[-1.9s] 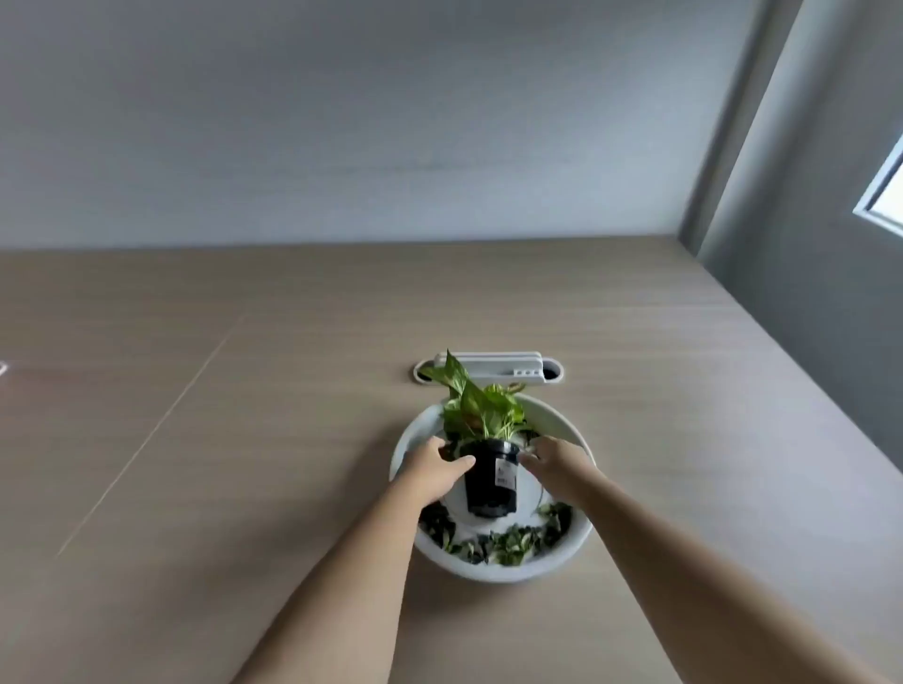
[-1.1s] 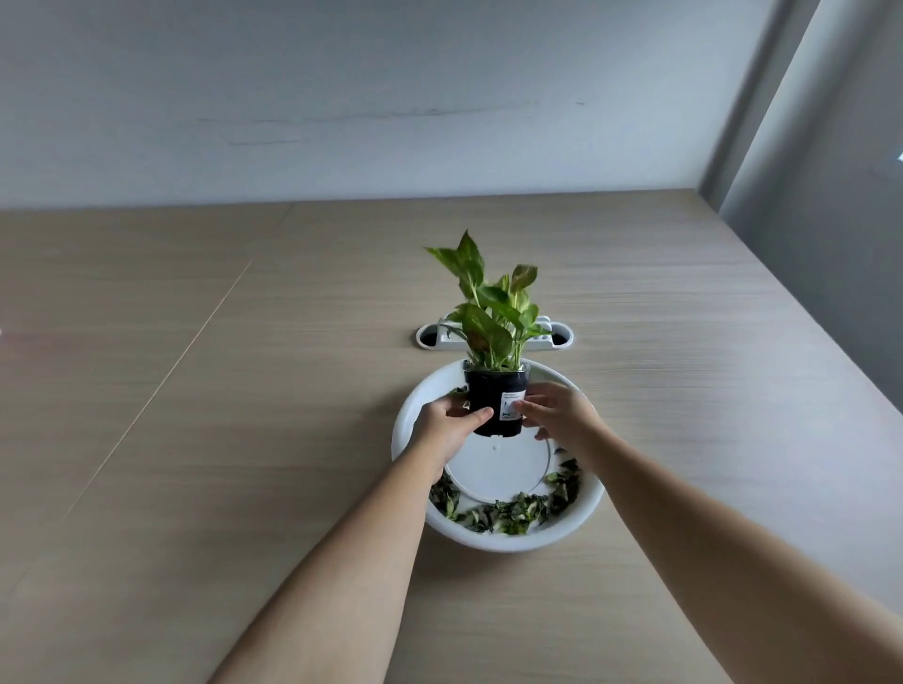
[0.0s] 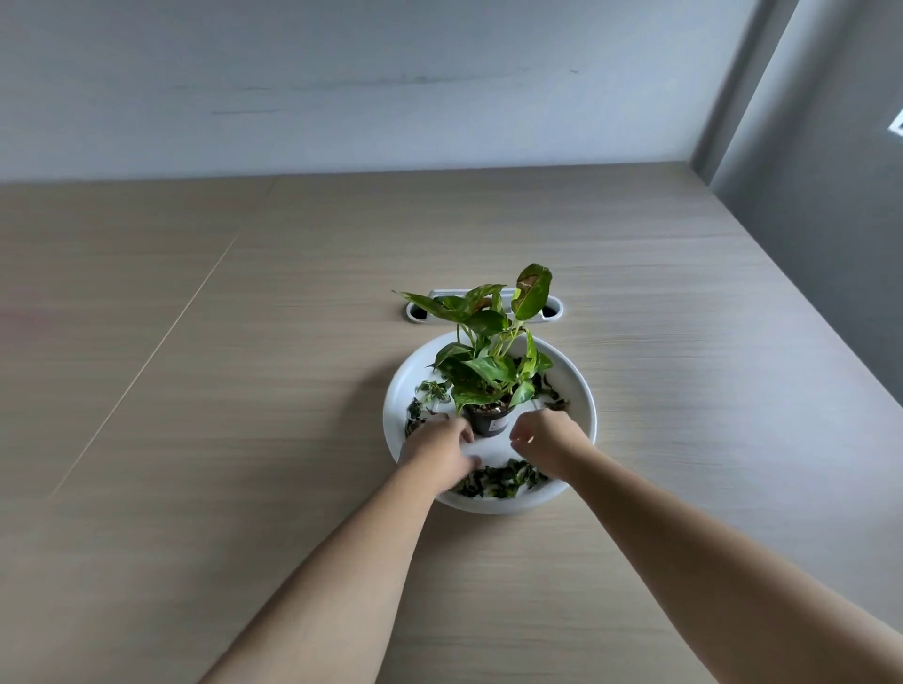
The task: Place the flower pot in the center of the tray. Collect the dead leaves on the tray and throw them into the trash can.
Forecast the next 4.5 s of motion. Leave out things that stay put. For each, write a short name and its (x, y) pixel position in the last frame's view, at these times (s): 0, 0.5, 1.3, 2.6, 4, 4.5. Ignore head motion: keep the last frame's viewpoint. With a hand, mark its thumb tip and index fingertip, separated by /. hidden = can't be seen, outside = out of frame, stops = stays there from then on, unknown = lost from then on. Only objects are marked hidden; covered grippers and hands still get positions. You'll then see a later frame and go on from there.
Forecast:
bunch of dead leaves: (480, 482) (474, 479) (509, 485) outside hidden hidden
bunch of dead leaves: (516, 477) (498, 477) (590, 453) outside hidden hidden
left hand: (481, 459)/(470, 442) (447, 466)/(469, 466) (524, 468)/(526, 461) outside (469, 532)/(464, 506) (434, 493)/(448, 486)
right hand: (516, 441)/(513, 438) (522, 471)/(505, 463) (588, 463)/(592, 452) outside (627, 554)/(606, 537) (540, 516)/(523, 499)

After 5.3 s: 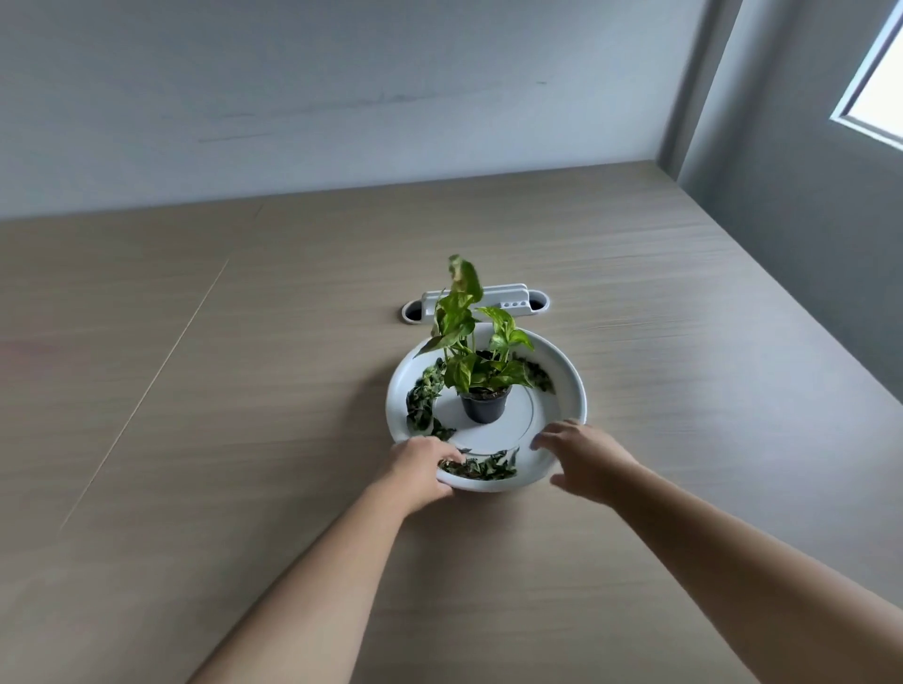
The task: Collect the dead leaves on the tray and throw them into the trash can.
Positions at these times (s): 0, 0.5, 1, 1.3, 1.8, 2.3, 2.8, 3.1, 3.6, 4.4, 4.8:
bunch of dead leaves: hidden (472, 466) (486, 463) (480, 462) (479, 446) (733, 478) outside outside hidden hidden hidden
bunch of dead leaves: (488, 467) (488, 467) (504, 445) (508, 444) (519, 427) outside outside outside hidden hidden hidden
left hand: (454, 491)/(463, 457) (451, 487)/(453, 472) (472, 459)/(484, 450) (462, 463)/(484, 466) (475, 446)/(484, 445) (718, 473)/(740, 481) outside outside outside (709, 541)/(703, 534) (426, 472)/(432, 464)
right hand: (554, 467)/(529, 441) (576, 454)/(544, 457) (518, 457)/(511, 441) (531, 449)/(511, 449) (549, 428)/(529, 425) (867, 507)/(838, 494) outside outside outside (858, 561)/(829, 552) (542, 467)/(523, 457)

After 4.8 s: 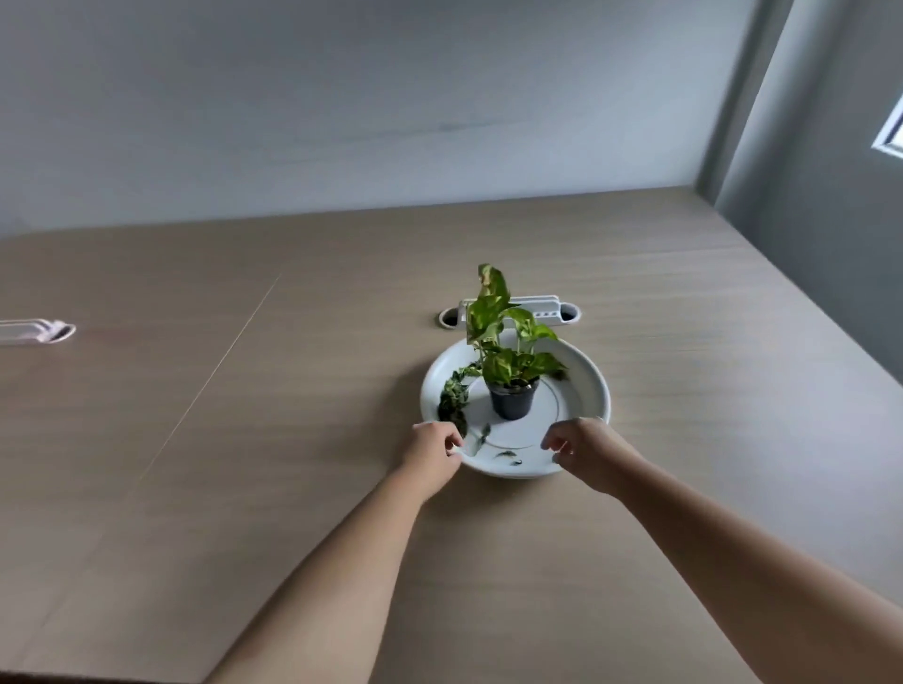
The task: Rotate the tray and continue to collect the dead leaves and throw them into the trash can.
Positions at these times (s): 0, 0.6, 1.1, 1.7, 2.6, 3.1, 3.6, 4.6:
small pinch of dead leaves: (483, 434) (478, 436) (490, 431) (483, 427) (516, 434) outside outside hidden
small pinch of dead leaves: (509, 457) (504, 449) (518, 453) (517, 454) (563, 427) outside outside hidden
left hand: (454, 453)/(460, 447) (472, 451)/(488, 423) (480, 427)/(482, 427) (474, 429)/(475, 428) (505, 438)/(506, 436) outside outside outside
right hand: (561, 456)/(544, 447) (527, 460)/(496, 450) (526, 457)/(517, 462) (533, 455)/(520, 462) (575, 441)/(569, 435) outside outside outside

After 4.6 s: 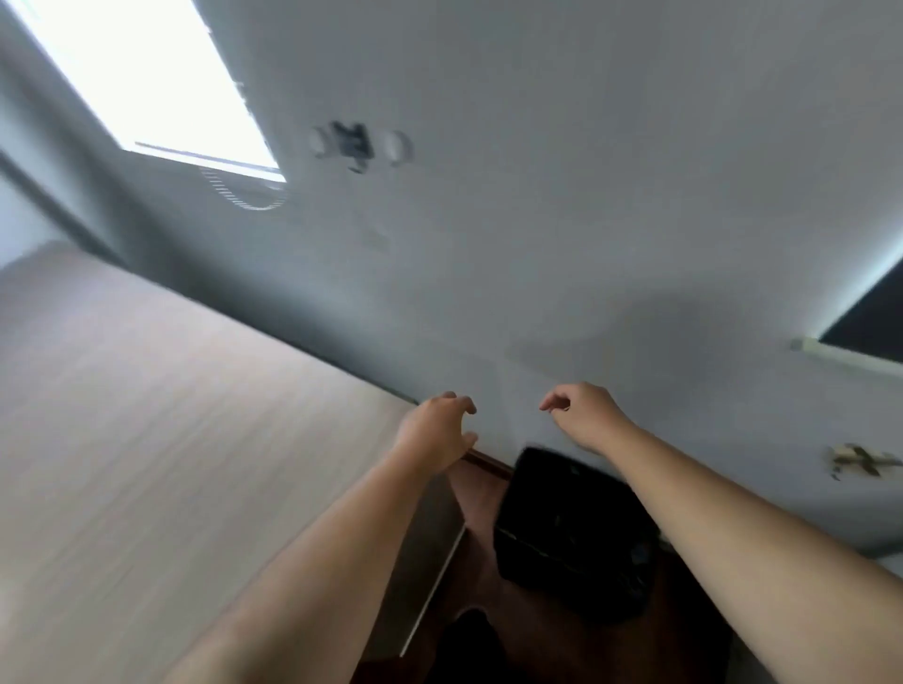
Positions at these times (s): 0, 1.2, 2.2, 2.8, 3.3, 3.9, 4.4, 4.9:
bunch of dead leaves: hidden hidden outside outside outside outside (142, 558) (544, 472)
bunch of dead leaves: hidden outside outside outside outside outside (152, 554) (605, 487)
left hand: (475, 432)/(473, 407) outside outside outside outside outside (221, 511)/(232, 504) (530, 480)/(535, 480)
right hand: (560, 413)/(541, 414) outside outside outside outside outside (311, 465)/(300, 465) (618, 495)/(606, 491)

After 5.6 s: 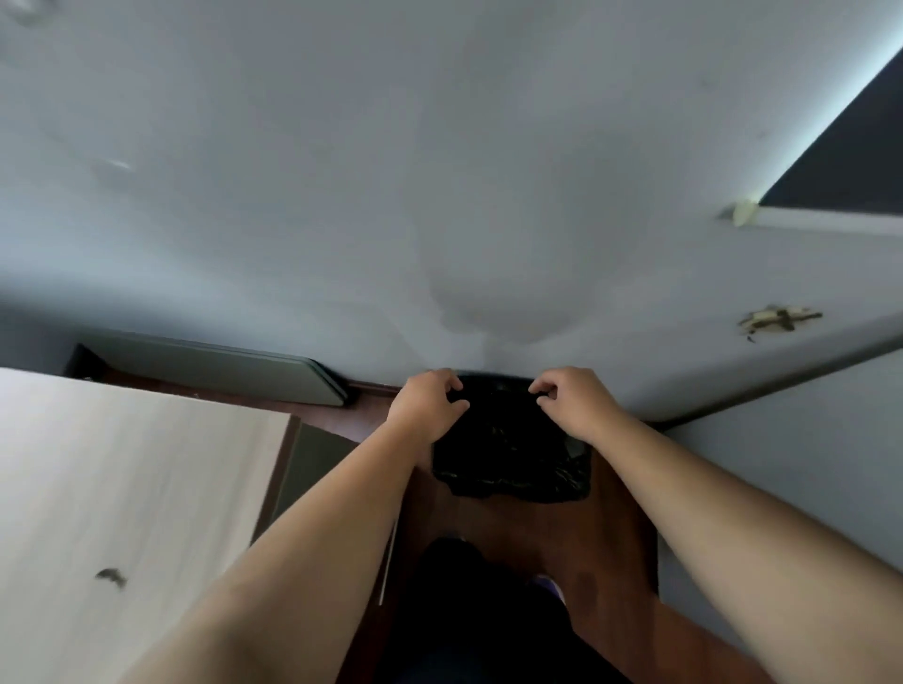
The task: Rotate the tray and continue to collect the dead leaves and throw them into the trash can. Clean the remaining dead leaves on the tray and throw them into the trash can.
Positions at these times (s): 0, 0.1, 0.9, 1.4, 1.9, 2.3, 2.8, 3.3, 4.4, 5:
small pinch of dead leaves: outside outside outside outside outside outside outside outside (51, 642) (51, 663)
single dark dead leaf: (111, 575) (111, 575) (111, 575) hidden hidden hidden hidden hidden hidden (89, 641)
left hand: (466, 402)/(458, 387) (442, 392)/(436, 378) outside outside outside outside outside outside outside outside
right hand: (542, 398)/(531, 393) (516, 380)/(506, 378) outside outside outside outside outside outside (108, 594)/(94, 602) (91, 617)/(88, 628)

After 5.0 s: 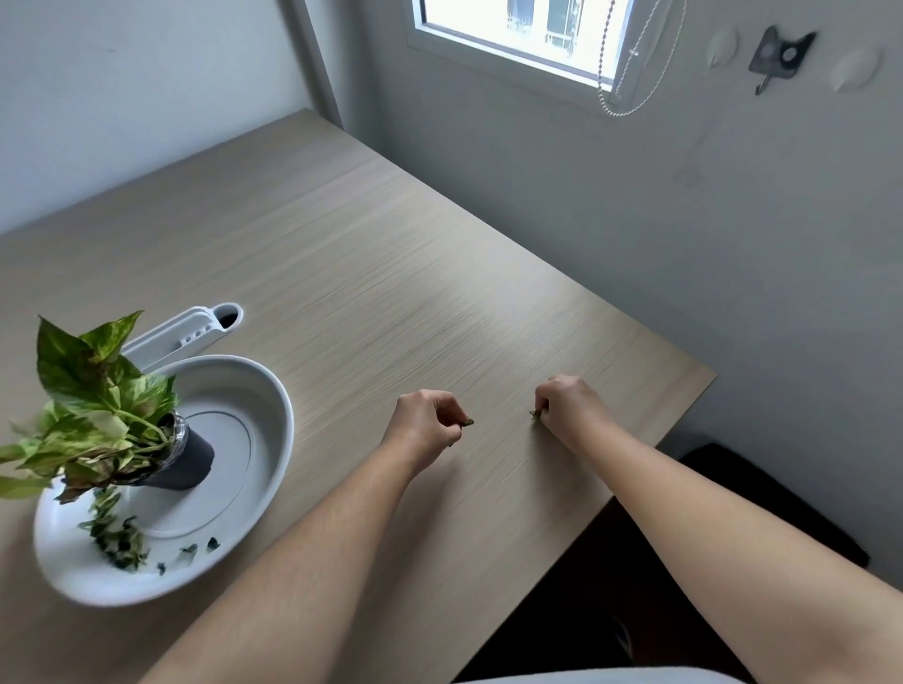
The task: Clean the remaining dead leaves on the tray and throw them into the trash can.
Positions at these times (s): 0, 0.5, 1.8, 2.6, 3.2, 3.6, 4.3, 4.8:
green plant in black pot: (120, 432) (120, 432) (120, 432) (120, 432) (120, 432) (131, 438) (141, 441) (143, 443)
small pinch of dead leaves: (467, 422) (552, 399) hidden hidden hidden hidden hidden hidden
small pinch of dead leaves: (536, 413) (652, 382) hidden hidden hidden hidden hidden hidden
single dark dead leaf: (539, 419) (653, 393) hidden hidden hidden hidden hidden hidden
left hand: (452, 432)/(467, 427) (530, 407)/(549, 405) (838, 482)/(832, 478) (477, 466)/(475, 455) (112, 629)/(106, 575) (170, 601)/(171, 562) (182, 593)/(175, 575) (185, 585)/(171, 574)
right hand: (556, 406)/(542, 412) (648, 393)/(655, 388) outside/(901, 526) (614, 418)/(601, 430) (240, 550)/(219, 532) (262, 512)/(252, 500) (292, 460)/(263, 480) (230, 540)/(250, 491)

